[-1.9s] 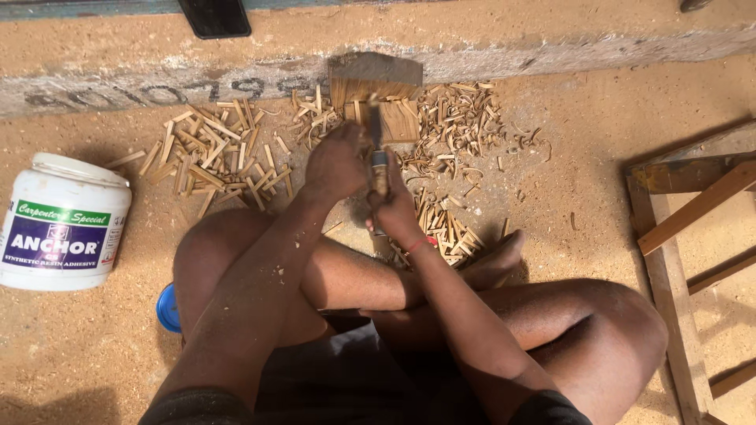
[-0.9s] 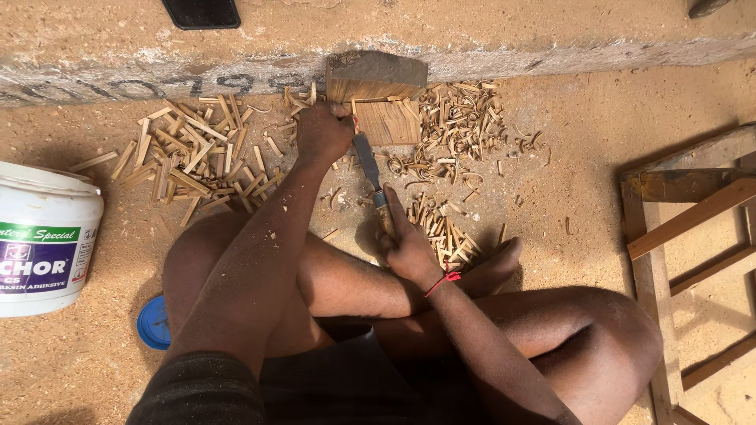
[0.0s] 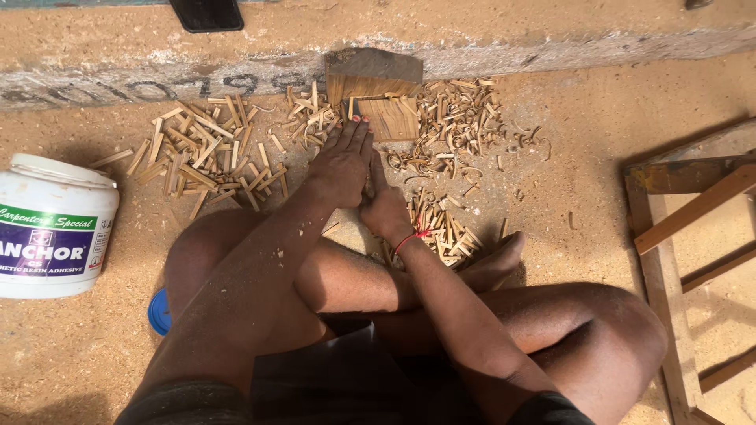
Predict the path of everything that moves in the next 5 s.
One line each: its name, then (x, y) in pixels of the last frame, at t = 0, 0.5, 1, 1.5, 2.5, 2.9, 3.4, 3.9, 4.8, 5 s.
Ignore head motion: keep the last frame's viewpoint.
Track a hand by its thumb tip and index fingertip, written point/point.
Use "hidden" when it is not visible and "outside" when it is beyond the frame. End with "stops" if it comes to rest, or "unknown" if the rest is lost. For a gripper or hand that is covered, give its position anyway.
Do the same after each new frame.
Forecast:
wood-handled chisel: (365, 166) (436, 145) (510, 152) (496, 152) (430, 176) (390, 187) (370, 187) (366, 162) (372, 176) (366, 163)
small wooden stick: hidden hidden hidden hidden (345, 124) (355, 113) stops
left hand: (353, 188)/(364, 132) (341, 126)/(335, 114) (383, 136)/(380, 110) (233, 132)/(229, 137) (349, 129)/(338, 129) (355, 107)/(348, 113) (357, 199)/(373, 163) (360, 183)/(372, 133) (355, 196)/(367, 146) (354, 179)/(368, 132)
right hand: (362, 197)/(380, 151) (419, 179)/(445, 136) (489, 197)/(529, 141) (476, 199)/(515, 138) (427, 228)/(447, 168) (389, 230)/(401, 177) (374, 233)/(385, 181) (367, 201)/(379, 148) (371, 213)/(390, 169) (363, 201)/(378, 149)

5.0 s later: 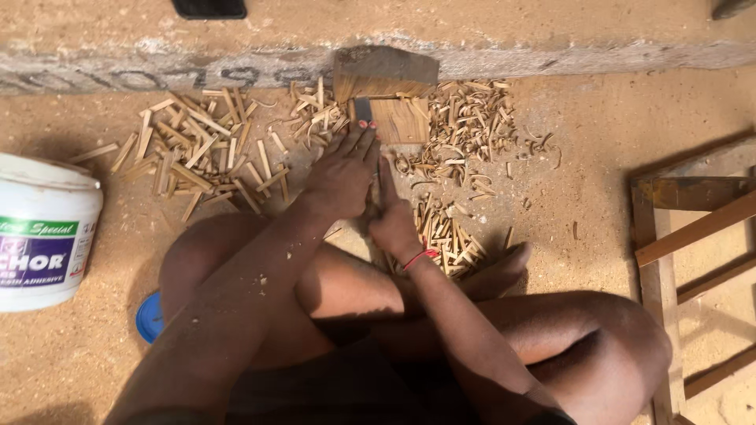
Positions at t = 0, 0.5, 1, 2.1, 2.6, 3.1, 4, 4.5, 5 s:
wood-handled chisel: (372, 165) (384, 198) (377, 178) (397, 198) (381, 194) (371, 166) (524, 186) (501, 196) (470, 197)
small wooden stick: (363, 108) (363, 108) (363, 108) (365, 110) (364, 114) (376, 133) (398, 168) hidden hidden
left hand: (359, 182)/(376, 133) (359, 198)/(384, 163) (356, 204)/(374, 149) (368, 111)/(354, 116) (364, 213)/(382, 167) (359, 188)/(378, 131) (396, 172)/(388, 154) (260, 177)/(252, 162) (338, 126)/(328, 124)
right hand: (366, 204)/(385, 152) (383, 242)/(400, 190) (370, 218)/(393, 166) (394, 242)/(411, 186) (366, 242)/(396, 187) (364, 202)/(388, 151) (504, 235)/(542, 176) (480, 242)/(519, 181) (456, 259)/(492, 187)

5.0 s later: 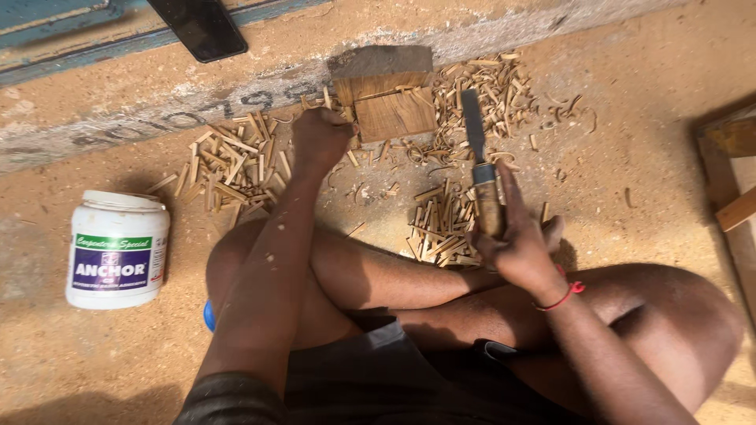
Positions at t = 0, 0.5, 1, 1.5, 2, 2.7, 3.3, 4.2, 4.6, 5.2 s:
wood-handled chisel: (483, 174) (424, 182) (402, 186) (385, 162) (410, 182) (389, 164) (407, 189) (403, 154) (489, 153) (493, 164)
small wooden stick: (350, 119) (365, 112) (360, 107) (360, 107) (360, 107) (360, 107) (360, 107) hidden hidden (418, 117)
left hand: (354, 128)/(345, 128) (379, 111)/(366, 113) (377, 159)/(384, 143) (373, 188)/(384, 132) (395, 195)/(411, 151) (374, 190)/(387, 125) (389, 206)/(403, 156) (382, 155)/(379, 122) (399, 112)/(390, 100) (414, 133)/(413, 117)
right hand: (477, 238)/(505, 159) (431, 237)/(437, 176) (411, 236)/(416, 178) (385, 205)/(401, 150) (415, 231)/(428, 178) (387, 203)/(403, 148) (413, 234)/(417, 172) (395, 203)/(420, 145) (475, 209)/(509, 149) (474, 215)/(514, 156)

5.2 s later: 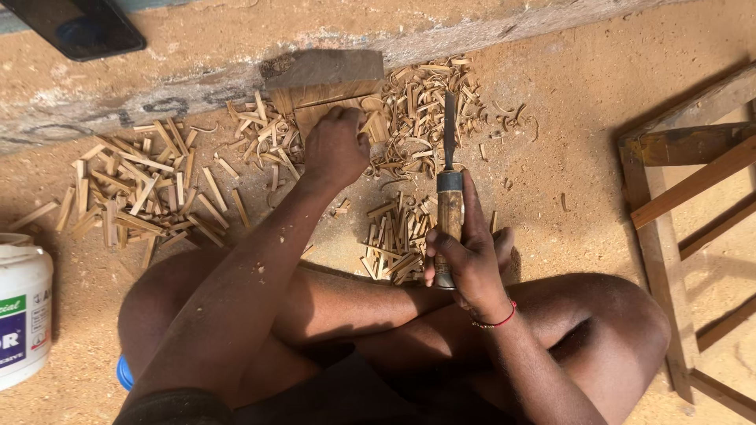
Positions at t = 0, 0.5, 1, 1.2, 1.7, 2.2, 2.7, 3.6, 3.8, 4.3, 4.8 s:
wood-handled chisel: (449, 182) (422, 190) (391, 188) (371, 183) (373, 192) (348, 204) (335, 170) (488, 165) (497, 161) (485, 174) (470, 181)
small wooden stick: (365, 125) (327, 120) (317, 119) (325, 129) (316, 120) (318, 119) (323, 130) (332, 149) (357, 187) hidden hidden
left hand: (360, 140)/(358, 122) (326, 141)/(329, 96) (321, 142)/(313, 103) (326, 147)/(315, 136) (321, 115)/(311, 121) (329, 219)/(345, 173) (323, 198)/(333, 135) (331, 154)/(332, 146) (365, 196)/(364, 183) (211, 191)/(190, 179) (266, 170)/(251, 171)
right hand: (432, 237)/(468, 172) (407, 243)/(441, 176) (394, 237)/(409, 178) (384, 224)/(380, 182) (374, 244)/(386, 181) (356, 249)/(363, 191) (334, 210)/(349, 154) (465, 218)/(506, 156) (473, 219)/(518, 152) (463, 229)/(506, 159) (453, 237)/(491, 170)

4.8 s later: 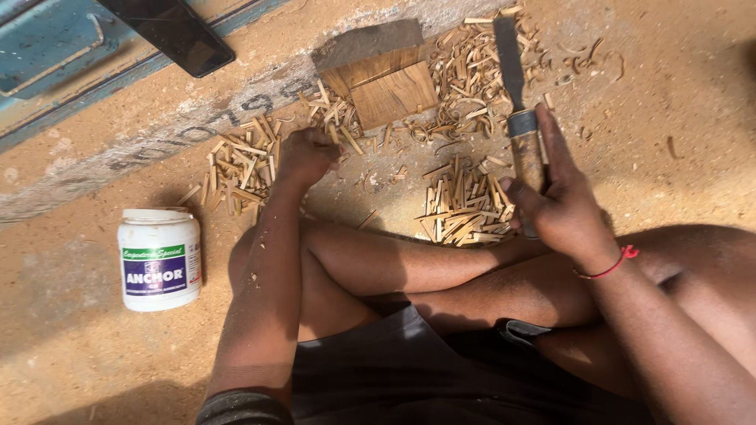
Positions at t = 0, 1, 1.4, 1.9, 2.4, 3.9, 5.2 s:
wood-handled chisel: (522, 124) (416, 173) (415, 170) (409, 164) (396, 142) (419, 172) (509, 130)
small wooden stick: (334, 138) (378, 94) (373, 95) (373, 95) (373, 95) (373, 95) hidden
left hand: (340, 148)/(329, 152) (392, 97)/(378, 100) (397, 170)/(406, 143) (394, 196)/(405, 139) (396, 173)/(390, 108) (397, 163)/(408, 136) (372, 113)/(377, 106)
right hand: (507, 186)/(546, 109) (428, 216)/(424, 160) (427, 213)/(424, 153) (423, 210)/(429, 158) (403, 175)/(402, 117) (431, 215)/(428, 155) (502, 183)/(529, 110)

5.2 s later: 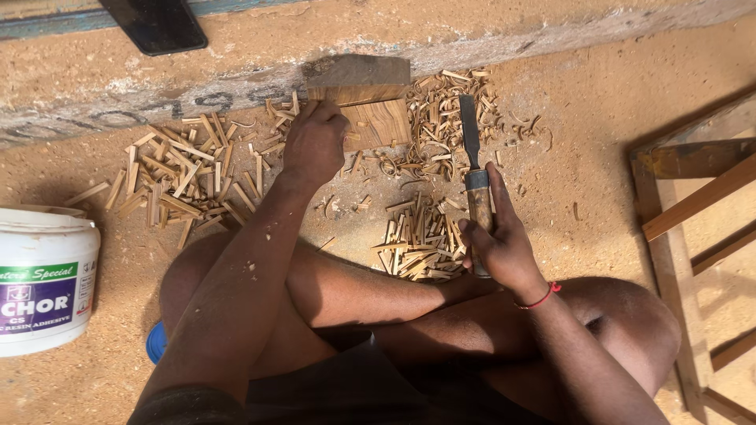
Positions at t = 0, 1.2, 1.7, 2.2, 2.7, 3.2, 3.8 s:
wood-handled chisel: (476, 181) (482, 168) (478, 175) (416, 194) (378, 199) (372, 197) (359, 171)
small wooden stick: hidden hidden hidden (354, 132) (343, 121) (345, 115) (345, 115)
left hand: (336, 135)/(343, 129) (238, 183)/(227, 172) (247, 163)/(227, 152) (347, 122)/(338, 123) (352, 112)/(337, 114) (352, 211)/(368, 168) (349, 204)/(361, 139)
right hand: (465, 227)/(494, 166) (466, 218)/(499, 150) (459, 225)/(499, 162) (411, 242)/(431, 181) (380, 239)/(388, 185) (375, 238)/(387, 183) (355, 205)/(375, 156)

